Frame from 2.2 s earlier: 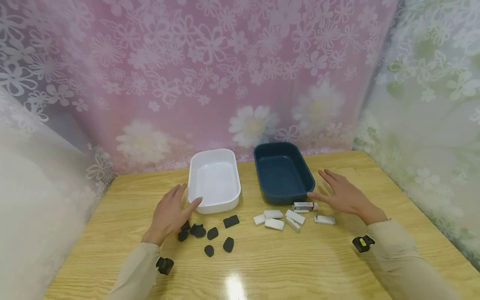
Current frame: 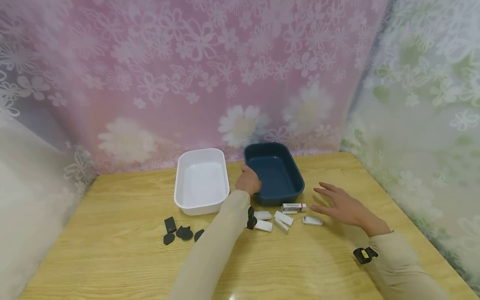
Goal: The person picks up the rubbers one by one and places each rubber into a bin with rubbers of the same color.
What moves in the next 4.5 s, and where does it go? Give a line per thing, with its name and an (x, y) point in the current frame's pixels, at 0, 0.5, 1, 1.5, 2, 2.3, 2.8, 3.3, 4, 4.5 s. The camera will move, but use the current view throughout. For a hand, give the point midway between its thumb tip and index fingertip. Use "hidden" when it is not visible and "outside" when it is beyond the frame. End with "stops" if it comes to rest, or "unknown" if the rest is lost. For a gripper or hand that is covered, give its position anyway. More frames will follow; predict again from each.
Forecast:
white rubber with dark-edged sleeve: (313, 221) (313, 221) (310, 220) (305, 203) (285, 179) (279, 183) (274, 188) stops
right hand: (318, 199) (315, 219) (311, 220) (307, 204) (289, 181) (282, 183) (278, 187) (275, 190) (278, 182) (296, 186)

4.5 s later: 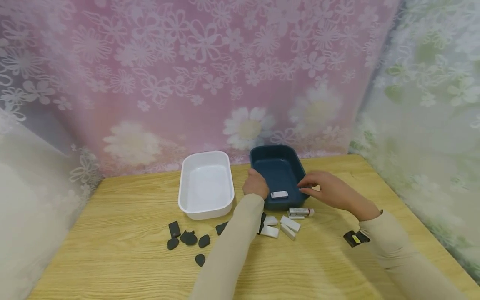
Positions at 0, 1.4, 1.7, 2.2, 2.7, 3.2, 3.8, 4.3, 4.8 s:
long rubber with printed sleeve: (301, 212) (303, 219) (304, 219) (303, 219) (302, 201) (290, 181) (283, 182) (283, 187) (284, 186)
right hand: (304, 191) (303, 220) (304, 222) (303, 221) (303, 205) (291, 183) (283, 182) (283, 186) (288, 186)

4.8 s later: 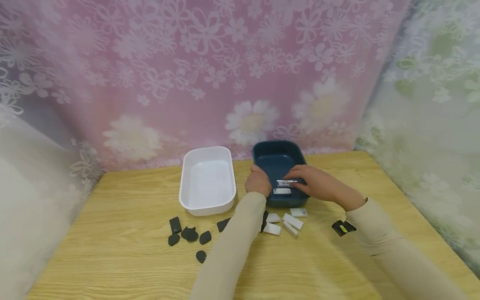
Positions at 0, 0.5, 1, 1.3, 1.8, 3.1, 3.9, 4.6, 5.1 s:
white rubber with small mark: (299, 212) (299, 212) (299, 212) (298, 213) (298, 215) (283, 175) (287, 176) stops
right hand: (292, 184) (306, 207) (306, 215) (305, 219) (304, 216) (289, 176) (291, 177) (295, 181) (300, 214)

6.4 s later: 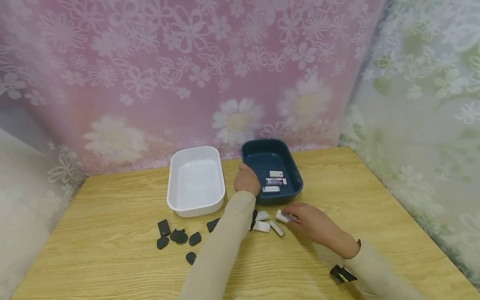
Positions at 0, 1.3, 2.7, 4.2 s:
white rectangular rubber: (285, 217) (274, 163) (273, 168) (273, 168)
right hand: (289, 218) (278, 163) (280, 168) (283, 225)

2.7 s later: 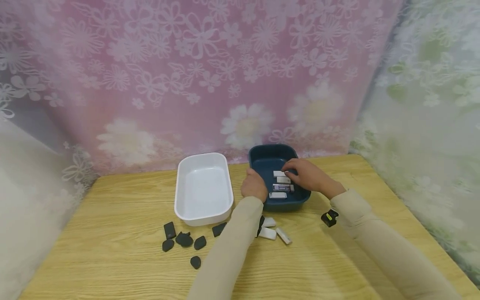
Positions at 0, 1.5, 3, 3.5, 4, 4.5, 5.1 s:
white rectangular rubber: (283, 236) (283, 235) (290, 174) (282, 163) (277, 164) (278, 169) (279, 168)
right hand: (288, 173) (289, 232) (294, 176) (287, 163) (282, 163) (282, 168) (300, 158)

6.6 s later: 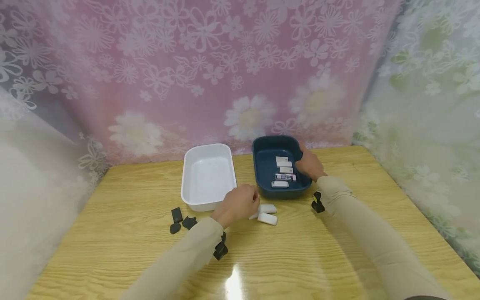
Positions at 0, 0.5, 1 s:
left hand: (261, 200) (268, 208) (271, 211)

